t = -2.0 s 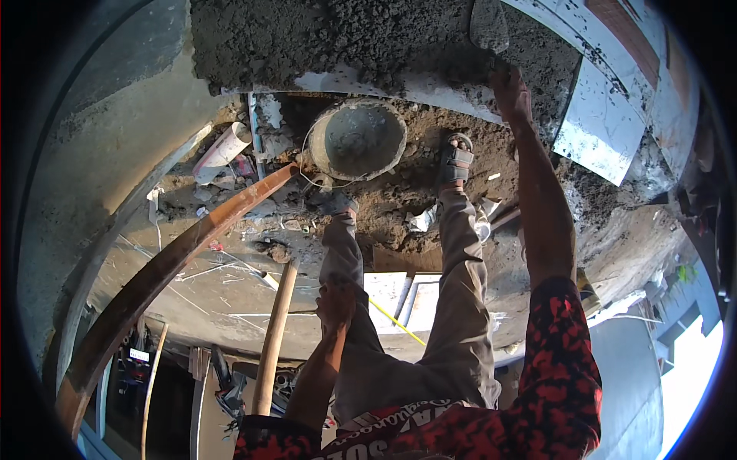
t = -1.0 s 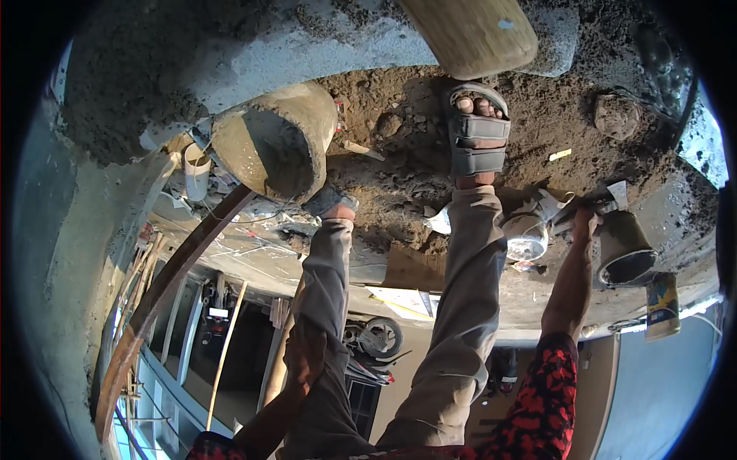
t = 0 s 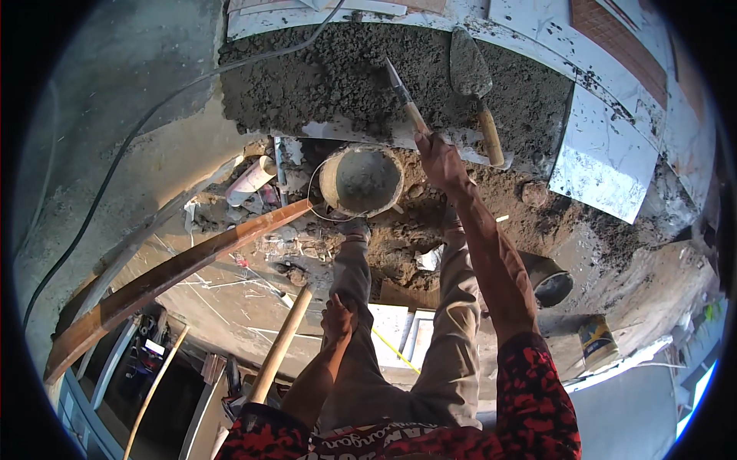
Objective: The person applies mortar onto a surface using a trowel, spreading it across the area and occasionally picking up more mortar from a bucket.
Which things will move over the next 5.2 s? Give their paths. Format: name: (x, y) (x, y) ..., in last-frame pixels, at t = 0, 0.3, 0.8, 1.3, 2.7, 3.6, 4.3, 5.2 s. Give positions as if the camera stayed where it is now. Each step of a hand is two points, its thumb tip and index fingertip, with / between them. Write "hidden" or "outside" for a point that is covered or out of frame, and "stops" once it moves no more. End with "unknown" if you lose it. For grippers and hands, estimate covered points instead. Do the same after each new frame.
hatchet with wooden handle: (410, 108) (415, 107) (375, 111) (395, 92) (367, 76) (436, 93) (455, 118) (518, 110)
right hand: (419, 139)/(430, 141) (421, 138)/(437, 133) (385, 142)/(401, 144) (397, 118)/(415, 121) (381, 106)/(393, 98) (428, 116)/(438, 125) (450, 146)/(455, 156) (519, 122)/(516, 132)

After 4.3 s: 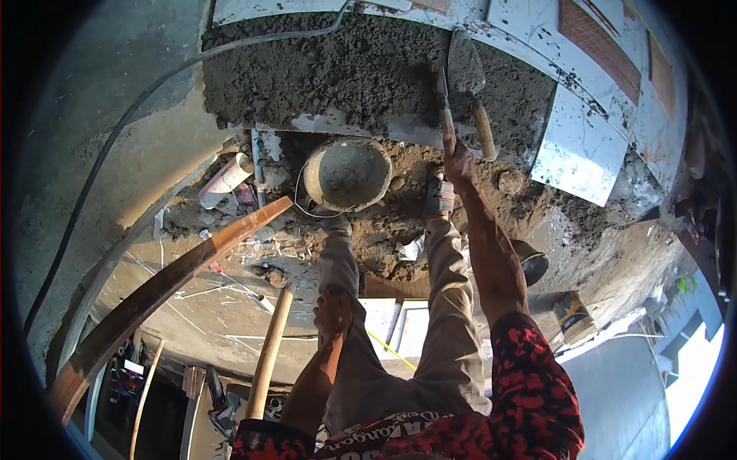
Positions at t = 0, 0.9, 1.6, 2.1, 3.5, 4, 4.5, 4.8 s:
hatchet with wooden handle: (446, 113) (511, 107) (502, 137) (509, 155) (346, 95) (316, 70) (402, 192) (476, 230)
right hand: (444, 140)/(445, 149) (509, 118)/(503, 126) (499, 152)/(494, 156) (504, 172)/(501, 173) (365, 113)/(379, 119) (337, 90)/(355, 95) (415, 218)/(429, 213) (470, 244)/(475, 246)

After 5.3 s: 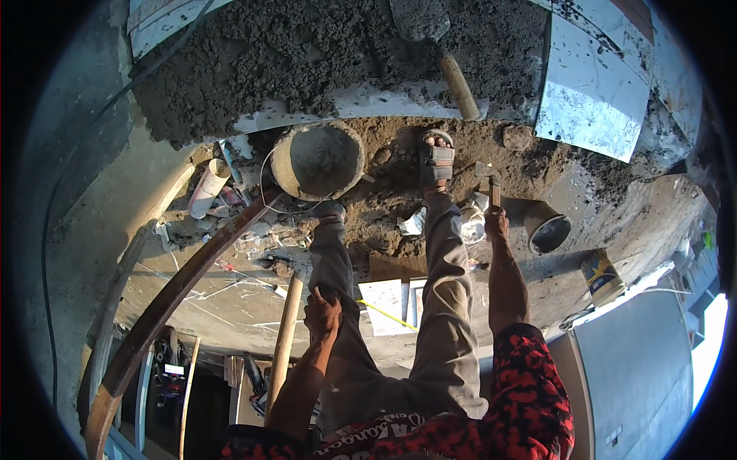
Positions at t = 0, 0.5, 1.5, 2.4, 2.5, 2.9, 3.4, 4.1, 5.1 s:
pointed trowel with wooden handle: (434, 39) (417, 29) (505, 57) (562, 71) (556, 65) (551, 63) (523, 152) (516, 92) (521, 78)
hatchet with wooden handle: (494, 192) (474, 200) stops
left hand: (332, 299)/(311, 291) (333, 296)/(311, 289) (325, 294)/(307, 289) (325, 292)/(306, 286) (325, 292)/(305, 287) (318, 290)/(300, 284) stops
right hand: (482, 213)/(490, 211) (426, 79)/(447, 54) (488, 73)/(486, 79) (540, 96)/(548, 97) (540, 94)/(545, 94) (535, 97)/(547, 84) (497, 182)/(510, 175) (501, 135)/(515, 122) (461, 104)/(476, 94)

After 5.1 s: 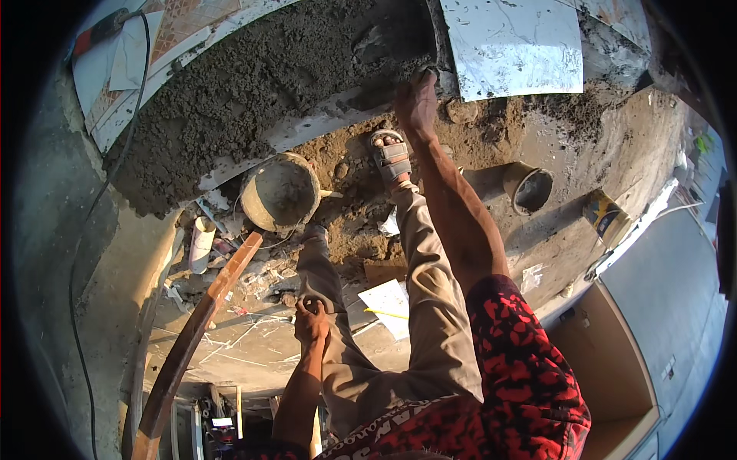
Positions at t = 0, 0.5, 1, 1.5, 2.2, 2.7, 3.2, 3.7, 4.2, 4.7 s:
pointed trowel with wooden handle: (439, 48) (368, 79) (433, 123) (473, 168) (405, 127) (451, 163) (413, 131) (414, 120) (441, 83) (427, 77)
left hand: (318, 303)/(301, 301) (318, 300)/(302, 299) (299, 299)/(282, 293) (285, 291)/(269, 281) (283, 286)/(268, 269) (268, 290)/(255, 273) (267, 291)/(254, 275) (285, 290)/(268, 275) (290, 294)/(271, 285) (300, 300)/(282, 291)
right hand: (390, 95)/(403, 81) (364, 136)/(374, 119) (409, 158)/(408, 159) (417, 169)/(419, 166) (377, 166)/(377, 164) (401, 166)/(391, 167) (381, 164)/(383, 165) (377, 161)/(383, 162) (420, 128)/(434, 118) (423, 122)/(434, 108)

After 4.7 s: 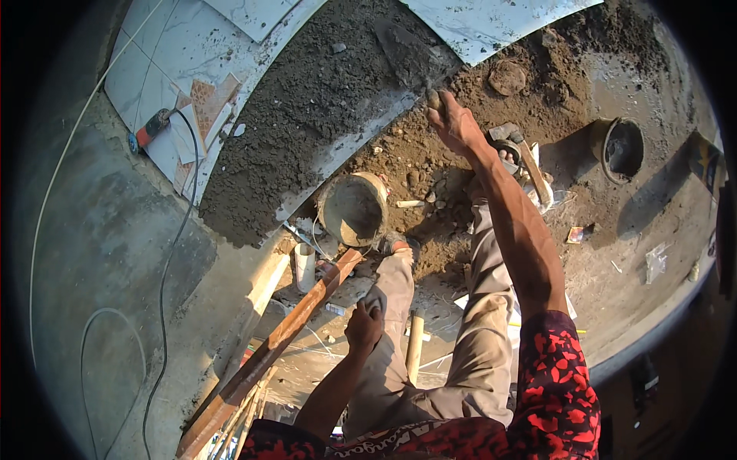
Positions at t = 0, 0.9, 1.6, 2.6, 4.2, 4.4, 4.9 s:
pointed trowel with wooden handle: (412, 63) (426, 77) (451, 100) (408, 99) (453, 68) (367, 101) (482, 114)
mortar-crusted bucket with wire handle: (354, 208) (354, 208) (354, 208) (406, 255) (442, 274) stops
left hand: (377, 309)/(362, 302) (378, 310)/(364, 305) (363, 287)/(342, 283) (403, 303)/(412, 299) (400, 351)/(388, 326) (408, 335)/(398, 312) (364, 312)/(355, 302)
right hand: (431, 108)/(441, 89) (431, 130)/(445, 117) (424, 160)/(435, 149) (419, 150)/(429, 142) (403, 126)/(416, 117) (388, 149)/(399, 137) (406, 153)/(421, 146)

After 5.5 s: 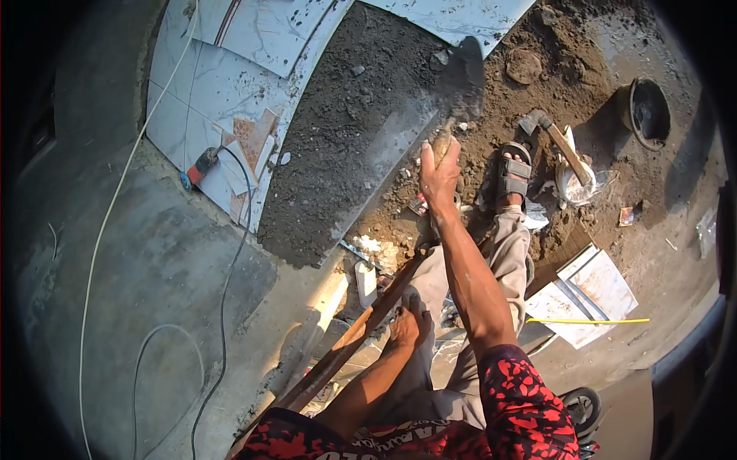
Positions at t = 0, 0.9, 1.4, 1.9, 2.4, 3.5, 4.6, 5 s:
pointed trowel with wooden handle: (458, 92) (455, 87) (408, 97) (444, 98) (461, 82) (420, 88) (417, 130) (422, 120)
right hand: (419, 153)/(431, 144) (422, 153)/(437, 141) (420, 144)/(433, 138) (427, 153)/(440, 145) (421, 151)/(435, 141) (438, 141)/(446, 127) (418, 184)/(431, 170) (414, 185)/(427, 173)

